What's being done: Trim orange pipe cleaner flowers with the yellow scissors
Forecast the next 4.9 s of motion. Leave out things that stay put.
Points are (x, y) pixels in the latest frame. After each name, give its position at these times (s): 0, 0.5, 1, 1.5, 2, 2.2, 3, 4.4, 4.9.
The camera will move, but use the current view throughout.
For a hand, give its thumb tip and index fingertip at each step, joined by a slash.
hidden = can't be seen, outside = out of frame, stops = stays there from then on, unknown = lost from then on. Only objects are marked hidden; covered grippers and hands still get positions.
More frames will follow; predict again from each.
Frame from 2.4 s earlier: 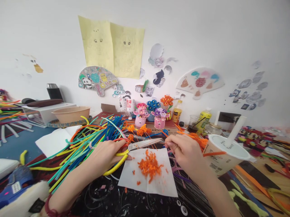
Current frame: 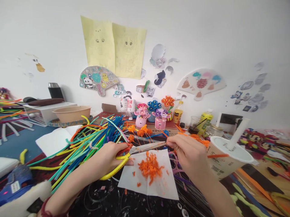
left hand: (132, 163)/(120, 160) (132, 159)/(118, 159) (131, 156)/(124, 152) (133, 158)/(121, 155) (133, 161)/(120, 158) (133, 162)/(120, 158) (132, 159)/(119, 159) (132, 162)/(119, 157) (131, 163)/(125, 159)
right hand: (176, 142)/(169, 149) (171, 141)/(167, 145) (170, 142)/(166, 146) (173, 141)/(166, 148) (173, 141)/(167, 148) (174, 141)/(167, 148) (173, 141)/(167, 148) (176, 140)/(169, 145) (175, 140)/(170, 144)

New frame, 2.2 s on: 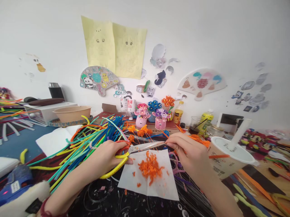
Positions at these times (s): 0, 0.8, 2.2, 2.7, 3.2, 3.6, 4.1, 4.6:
left hand: (133, 162)/(120, 158) (133, 159)/(119, 159) (132, 162)/(119, 157) (131, 163)/(125, 160) (132, 161)/(126, 161) (133, 162)/(127, 162) (134, 163)/(124, 163) (134, 163)/(124, 164)

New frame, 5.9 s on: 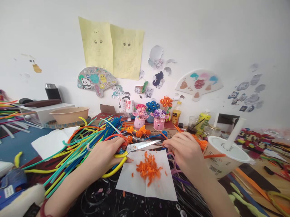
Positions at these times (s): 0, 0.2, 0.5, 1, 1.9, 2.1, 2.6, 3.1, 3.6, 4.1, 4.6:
yellow-handled scissors: (130, 148) (130, 148) (130, 150) (130, 151) (131, 151) (131, 150) (131, 151) (131, 151) (130, 151) (130, 148) (126, 141)
orange pipe cleaner flower: (162, 145) (162, 145) (163, 146) (163, 146) (164, 146) (164, 146) (164, 146) (164, 146) (164, 146) (163, 145) (152, 152)
left hand: (131, 157)/(124, 149) (132, 160)/(122, 153) (132, 159)/(123, 154) (131, 159)/(121, 156) (130, 163)/(123, 155) (130, 163)/(124, 155) (131, 163)/(124, 154) (130, 161)/(121, 155) (130, 159)/(118, 157) (129, 158)/(118, 159) (136, 145)/(129, 162)
right hand: (170, 142)/(165, 149) (171, 143)/(166, 150) (170, 142)/(168, 151) (170, 142)/(168, 152) (170, 142)/(170, 154) (171, 142)/(170, 154) (170, 142)/(170, 154) (170, 142)/(170, 154) (170, 143)/(169, 155) (167, 144)/(167, 154) (158, 152)/(157, 160)

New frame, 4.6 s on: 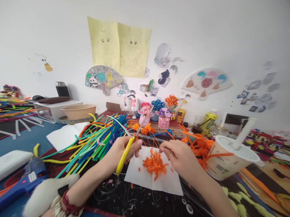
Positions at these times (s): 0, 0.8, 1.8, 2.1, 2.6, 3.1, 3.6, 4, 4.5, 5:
yellow-handled scissors: (134, 136) (123, 129) (136, 142) (137, 144) (137, 145) (138, 144) (138, 146) stops
orange pipe cleaner flower: (159, 148) (172, 140) (190, 137) (192, 138) (195, 138) (193, 139) (192, 140) (192, 140) (192, 140) (190, 139)
left hand: (144, 140)/(137, 156) (131, 130)/(125, 144) (140, 149)/(127, 150) (141, 152)/(127, 152) (141, 153)/(127, 154) (136, 154)/(131, 150) (139, 158)/(129, 155) (141, 159)/(128, 155) (140, 157)/(128, 157) (143, 158)/(131, 160)
right hand: (164, 148)/(163, 156) (167, 141)/(165, 141) (184, 137)/(182, 134) (186, 137)/(185, 137) (189, 137)/(189, 139) (184, 139)/(185, 140) stops

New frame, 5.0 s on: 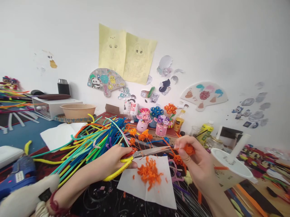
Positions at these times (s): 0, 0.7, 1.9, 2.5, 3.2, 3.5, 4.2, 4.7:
orange pipe cleaner flower: (188, 149) (186, 150) (189, 149) (189, 150) (189, 150) (186, 148) (179, 153) (182, 155)
left hand: (140, 165)/(126, 166) (139, 167)/(130, 168) (137, 165)/(126, 164) (139, 164)/(127, 166) (140, 165)/(126, 166) (136, 162)/(126, 164) (138, 159)/(128, 152) (136, 153)/(127, 149)
right hand: (181, 149)/(181, 151) (180, 149)/(179, 151) (181, 148)/(181, 150) (182, 148)/(181, 151) (181, 148)/(182, 151) (178, 146)/(178, 147) (173, 142)/(172, 147) (174, 145)/(175, 153)

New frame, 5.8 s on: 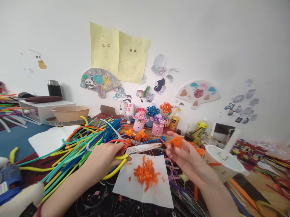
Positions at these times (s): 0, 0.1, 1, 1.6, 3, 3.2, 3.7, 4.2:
yellow-handled scissors: (130, 151) (130, 153) (133, 151) (133, 153) (134, 154) stops
orange pipe cleaner flower: (176, 142) (176, 142) (183, 138) (183, 140) stops
left hand: (130, 158)/(119, 158) (131, 160)/(118, 161) (133, 161)/(125, 159) (136, 163)/(125, 162) (136, 162)/(127, 162) (137, 162)/(125, 165) (138, 162)/(124, 166) (138, 165)/(125, 169)
right hand: (175, 147)/(170, 134) (170, 146)/(168, 138) (175, 138)/(175, 139) (175, 139)/(175, 141) stops

